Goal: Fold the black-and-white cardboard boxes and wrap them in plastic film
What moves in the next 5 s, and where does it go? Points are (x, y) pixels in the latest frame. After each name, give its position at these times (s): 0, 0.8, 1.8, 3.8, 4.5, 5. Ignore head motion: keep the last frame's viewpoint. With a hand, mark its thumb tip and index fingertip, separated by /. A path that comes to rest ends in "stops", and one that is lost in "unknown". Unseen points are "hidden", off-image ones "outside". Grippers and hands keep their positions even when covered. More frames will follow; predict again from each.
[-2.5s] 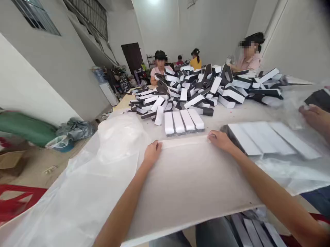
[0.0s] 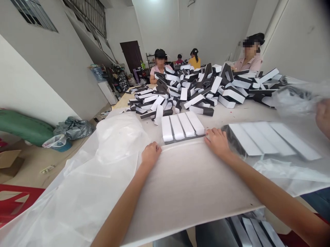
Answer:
clear plastic film bag: hidden hidden hidden (116, 144) (207, 190) (206, 192)
left hand: (158, 148)/(158, 150) (181, 159)/(179, 147) (158, 152)/(160, 151) (125, 147)/(122, 138) outside (174, 152)/(166, 142)
right hand: (206, 137)/(206, 134) (187, 158)/(184, 146) (193, 145)/(190, 145) unknown

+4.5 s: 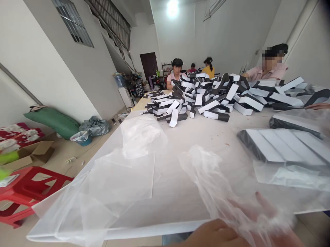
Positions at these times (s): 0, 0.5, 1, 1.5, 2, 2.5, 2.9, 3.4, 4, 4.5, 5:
clear plastic film bag: (222, 191) (224, 188) (195, 145) (197, 147) (200, 149) (198, 150) (202, 154) (205, 152) (201, 155) (202, 147) (202, 147)
left hand: outside (193, 145)/(186, 138) (183, 130)/(182, 132) (171, 133)/(173, 133) (198, 143)/(194, 136) (172, 149)/(176, 147) (172, 163)/(175, 158) (194, 129)/(195, 127) (199, 135)/(190, 128) stops

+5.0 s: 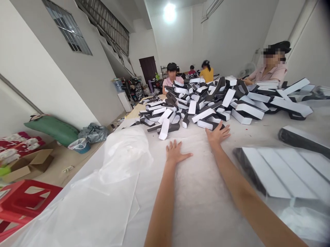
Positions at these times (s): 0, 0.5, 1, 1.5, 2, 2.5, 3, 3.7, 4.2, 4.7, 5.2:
black-and-white cardboard box: (209, 125) (201, 124) (199, 124) (192, 126) (184, 128) (187, 119) (146, 131) (154, 141) (157, 138) (159, 134) (170, 129)
black-and-white cardboard box: (172, 128) (172, 128) (172, 128) (172, 128) (172, 128) (172, 128) (173, 124) (175, 118) (171, 121) (160, 154) (175, 113)
left hand: (192, 154)/(181, 142) (186, 147)/(179, 143) (185, 146)/(179, 143) unknown
right hand: (208, 128)/(220, 121) (209, 128)/(216, 122) (202, 130)/(209, 123) unknown

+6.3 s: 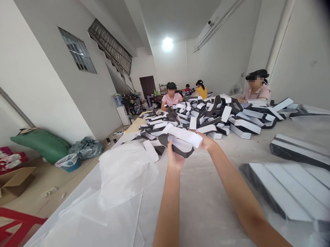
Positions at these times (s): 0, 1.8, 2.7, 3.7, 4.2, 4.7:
clear plastic film bag: (196, 189) (196, 189) (196, 189) (196, 189) (213, 192) (211, 202)
black-and-white cardboard box: (174, 145) (176, 148) (168, 147) (200, 122) (221, 84) outside
black-and-white cardboard box: (183, 136) (180, 140) (172, 143) (204, 118) (235, 79) outside
left hand: (173, 138)/(178, 135) (170, 141)/(180, 140) (161, 144)/(172, 140) outside/(218, 200) (212, 215)/(220, 219) (214, 200)/(212, 205)
right hand: (188, 131)/(185, 135) (176, 137)/(177, 129) unknown

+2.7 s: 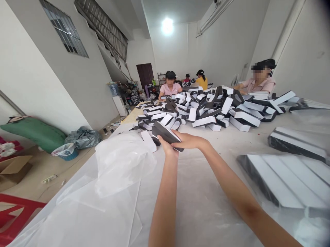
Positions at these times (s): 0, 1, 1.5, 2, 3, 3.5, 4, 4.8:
clear plastic film bag: (195, 178) (195, 178) (200, 179) (201, 174) (201, 181) (200, 181) (196, 182) (193, 179)
black-and-white cardboard box: (166, 138) (199, 113) (228, 68) outside (225, 216) (213, 182) (204, 159) (202, 151)
black-and-white cardboard box: (170, 134) (204, 109) (243, 62) (243, 244) (228, 204) (215, 175) (206, 154) (205, 147)
left hand: (159, 135)/(170, 131) (221, 234)/(214, 189) (208, 203)/(215, 206) (211, 190)/(209, 194) (210, 195)/(217, 181) (212, 201)/(221, 187) stops

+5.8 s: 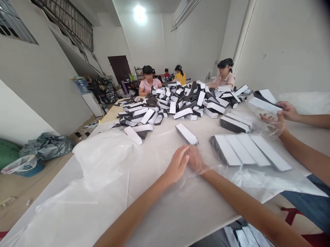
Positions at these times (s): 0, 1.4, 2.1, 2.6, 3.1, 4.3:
clear plastic film bag: (183, 156) (187, 162) stops
left hand: (188, 156)/(190, 146) (181, 139)/(178, 132) (171, 140)/(172, 136) (157, 138)/(160, 136) (155, 138)/(160, 136) (158, 138)/(161, 137)

